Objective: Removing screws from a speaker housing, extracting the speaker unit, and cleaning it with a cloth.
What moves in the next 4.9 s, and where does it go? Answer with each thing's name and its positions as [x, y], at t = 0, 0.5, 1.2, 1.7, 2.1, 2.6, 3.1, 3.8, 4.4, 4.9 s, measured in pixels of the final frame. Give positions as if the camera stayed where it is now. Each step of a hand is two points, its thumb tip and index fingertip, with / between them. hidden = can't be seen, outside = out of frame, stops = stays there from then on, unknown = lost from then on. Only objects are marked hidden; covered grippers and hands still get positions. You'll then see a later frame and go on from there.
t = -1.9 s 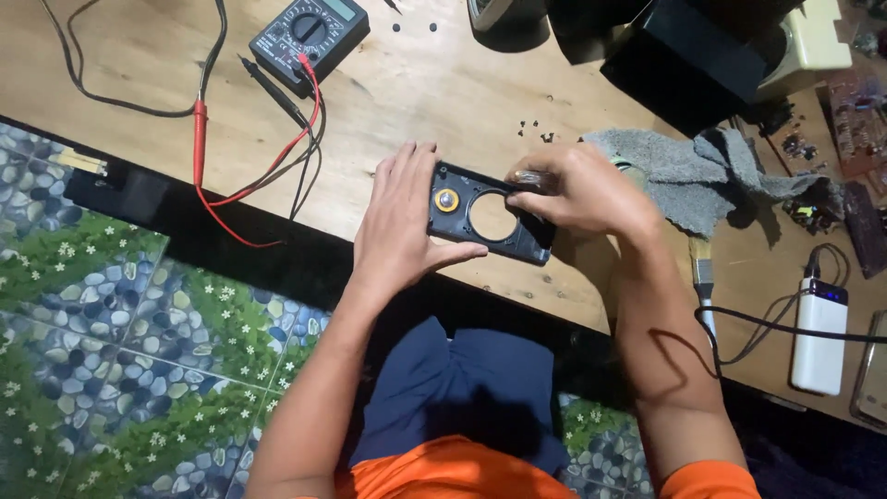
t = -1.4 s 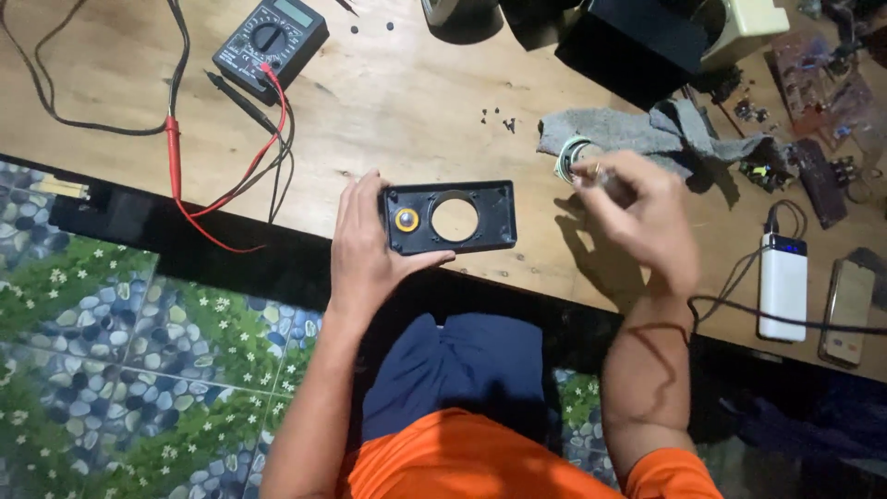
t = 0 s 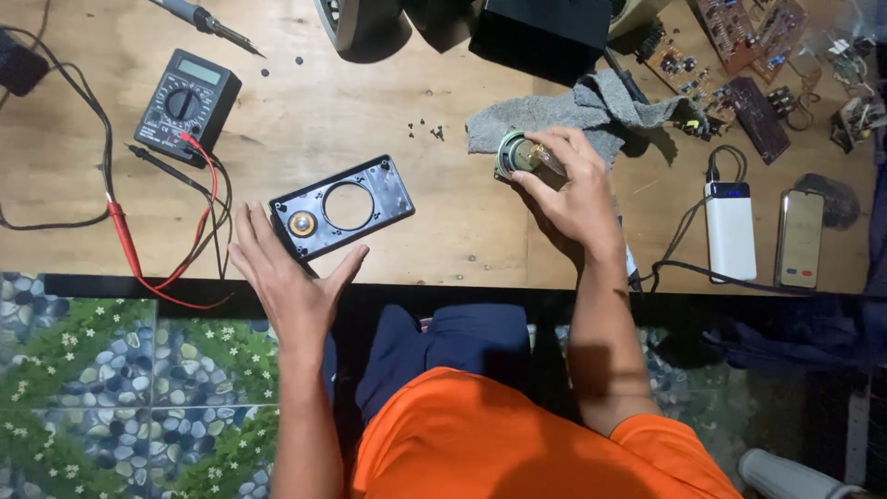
small round speaker driver: [516, 155] [511, 187] [534, 198] [533, 199] [533, 200] [532, 202] [528, 190] [491, 191] [478, 191] [464, 192]
clear-handled screwdriver: [545, 161] [537, 188] [556, 190] [500, 188] [431, 114] [543, 149] [552, 180] [404, 172] [496, 208] [546, 160]
left hand: [365, 248]/[259, 202] [372, 265]/[264, 218] [372, 278]/[267, 228] [363, 298]/[275, 235] [356, 304]/[280, 243] [359, 306]/[281, 240] [357, 300]/[279, 245] [352, 296]/[286, 249] [411, 279]/[287, 207] [434, 281]/[305, 209]
right hand: [513, 176]/[524, 136] [513, 212]/[519, 176] [527, 214]/[547, 175] [491, 192]/[492, 192] [432, 126]/[428, 119] [517, 178]/[524, 139] [518, 206]/[537, 177] [397, 228]/[382, 158] [425, 201]/[421, 199] [582, 114]/[557, 136]

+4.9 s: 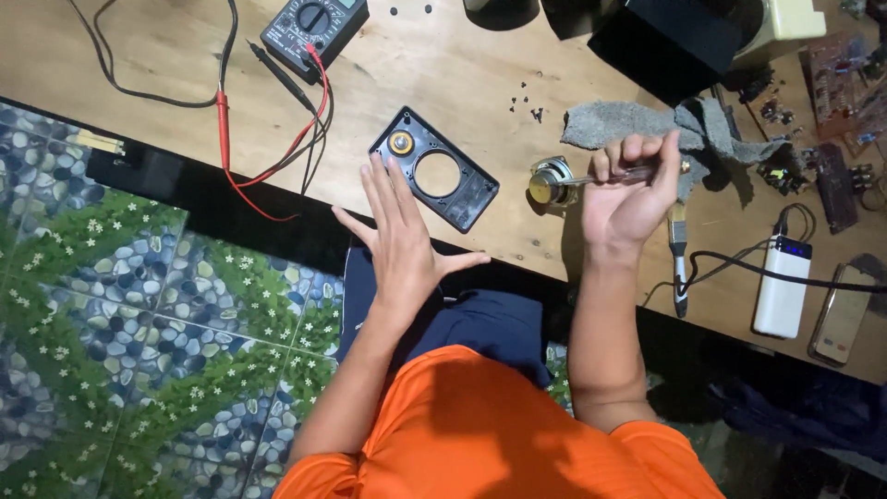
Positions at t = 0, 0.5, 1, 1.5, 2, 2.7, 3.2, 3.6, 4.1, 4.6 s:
black speaker housing faceplate: [434, 169] [434, 169] [420, 156] [444, 160] [508, 202] [428, 211] [461, 208] [467, 169] [468, 176] [468, 203]
small round speaker driver: [552, 182] [507, 152] stops
clear-handled screwdriver: [624, 175] [625, 172] [585, 191] [592, 183] [603, 178] stops
gray cloth: [663, 133] [663, 133] [663, 133] [663, 133] [663, 133] [652, 93] [621, 136] [505, 185] [510, 173] [500, 184]
left hand: [484, 262]/[391, 159] [479, 241]/[380, 139] [460, 232]/[364, 119] [460, 241]/[382, 114] [460, 347]/[409, 120] [343, 152]/[450, 146] [400, 127]/[490, 147] [436, 148]/[496, 145] [463, 182]/[451, 136] [437, 184]/[477, 203]
right hand: [685, 136]/[653, 151] [671, 138]/[640, 143] [569, 193]/[581, 175] [587, 186]/[596, 168] [533, 221]/[515, 201] [619, 91]/[635, 74] [647, 165]/[680, 115] [470, 246]/[465, 223] [473, 249]/[467, 223] [495, 222]/[502, 198]

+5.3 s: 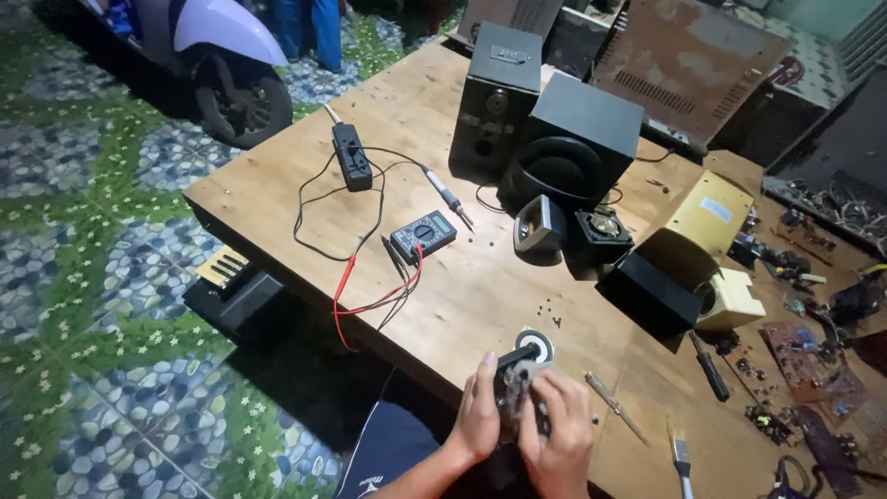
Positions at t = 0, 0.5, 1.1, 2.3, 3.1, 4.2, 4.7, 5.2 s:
black speaker housing faceplate: [509, 381] [490, 372] [512, 400] [492, 388] [502, 374] [486, 380] [485, 374] [502, 370]
gray cloth: [524, 385] [536, 408] [516, 386] [485, 429] [524, 412] [513, 400] [522, 397] [531, 386]
left hand: [486, 359]/[515, 390] [452, 348]/[509, 346] [487, 372]/[523, 387] [455, 355]/[511, 365] [473, 369]/[512, 374] [455, 359]/[499, 363] [450, 358]/[472, 346] [471, 364]/[485, 381]
right hand: [526, 403]/[533, 381] [522, 427]/[523, 423] [531, 388]/[533, 368] [491, 440]/[489, 437] [511, 410]/[508, 392] [509, 406]/[512, 378] [537, 390]/[544, 365] [525, 387]/[531, 370]

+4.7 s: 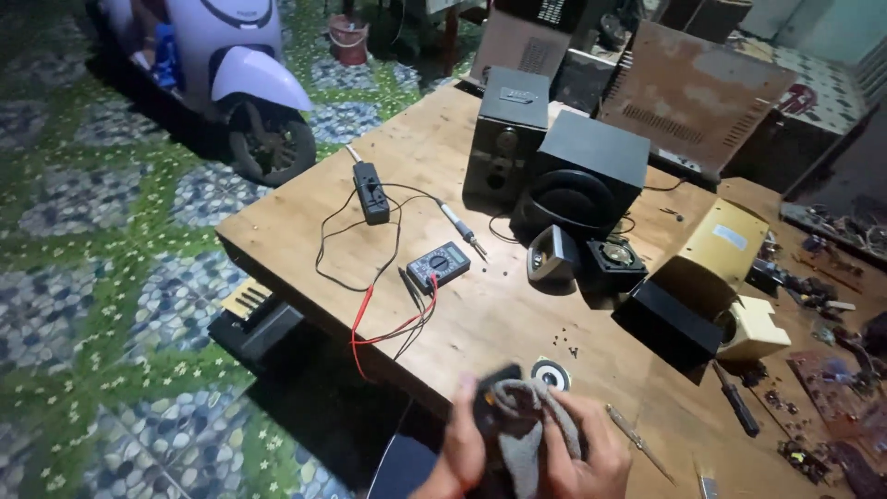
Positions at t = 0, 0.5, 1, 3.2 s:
black speaker housing faceplate: [495, 406] [512, 403] [485, 402] [518, 460]
gray cloth: [529, 428] [539, 419] [523, 439] [558, 422]
left hand: [459, 388]/[482, 378] [481, 396]/[495, 415] [442, 386]/[470, 394] [495, 450]/[487, 450]
right hand: [545, 423]/[552, 396] [534, 421]/[541, 402] [512, 433]/[516, 404] [571, 422]/[551, 398]

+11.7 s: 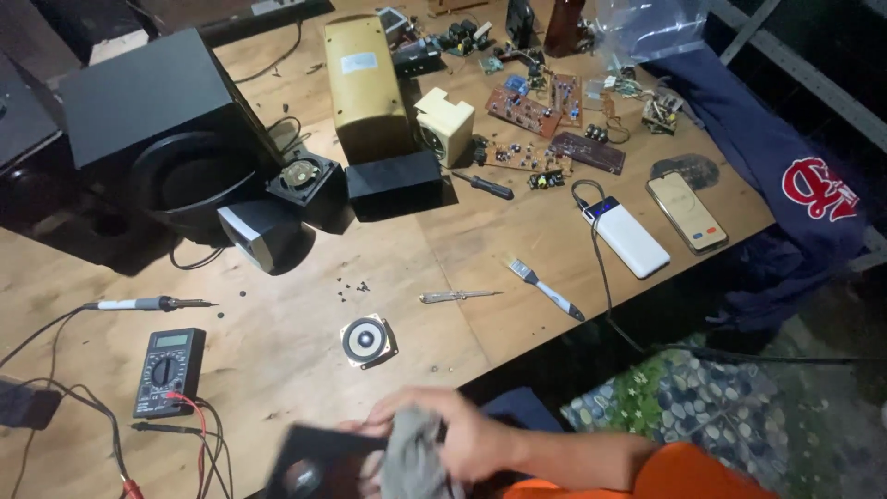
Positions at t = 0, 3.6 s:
gray cloth: [414, 455] [366, 411]
right hand: [402, 461]/[375, 423] [379, 419]/[352, 407]

